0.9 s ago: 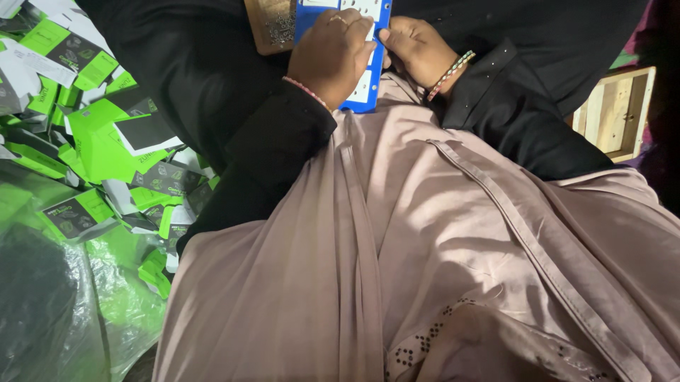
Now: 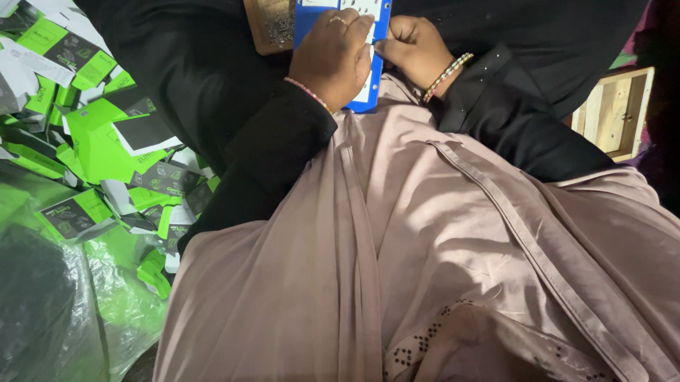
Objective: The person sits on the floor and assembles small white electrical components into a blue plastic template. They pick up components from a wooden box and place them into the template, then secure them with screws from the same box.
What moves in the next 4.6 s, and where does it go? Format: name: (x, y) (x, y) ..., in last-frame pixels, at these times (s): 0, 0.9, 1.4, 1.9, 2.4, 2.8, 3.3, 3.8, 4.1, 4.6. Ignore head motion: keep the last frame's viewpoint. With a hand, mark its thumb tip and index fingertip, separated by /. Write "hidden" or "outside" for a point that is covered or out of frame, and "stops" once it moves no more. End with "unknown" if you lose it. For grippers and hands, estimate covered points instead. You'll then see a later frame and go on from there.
blue switchboard plate with white switches and sockets: (340, 45) (337, 44) (338, 45) (341, 40) (340, 20) (415, 10) (584, 135) (659, 66) (573, 4) outside
left hand: (365, 46)/(370, 17) (371, 39)/(368, 28) (379, 60)/(371, 30) (302, 26)/(292, 18) outside outside (281, 2)/outside (346, 32)/(343, 26) (388, 27)/(392, 14) outside/(357, 1)
right hand: (379, 46)/(381, 53) (380, 35)/(381, 48) (382, 36)/(384, 50) (384, 33)/(383, 44) (397, 22)/(391, 28) (481, 56)/(465, 58) (611, 149)/(611, 143) (678, 95)/(665, 97) outside/(614, 8) outside

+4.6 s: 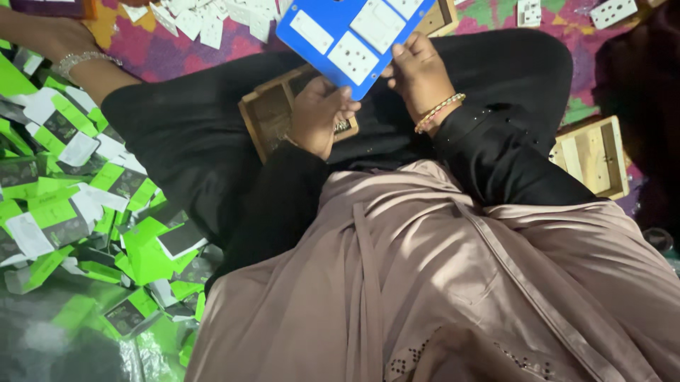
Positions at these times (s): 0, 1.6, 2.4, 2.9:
blue switchboard plate with white switches and sockets: (356, 19) (349, 16) (361, 64) (364, 72)
shallow wooden switchboard box: (430, 15) (373, 18) (370, 70) (374, 72)
left hand: (347, 85)/(348, 86) (312, 92)/(316, 87) (310, 122)/(315, 119) (320, 126)/(317, 124)
right hand: (394, 43)/(387, 40) (429, 3)/outside (438, 46)/(416, 44) (437, 58)/(420, 57)

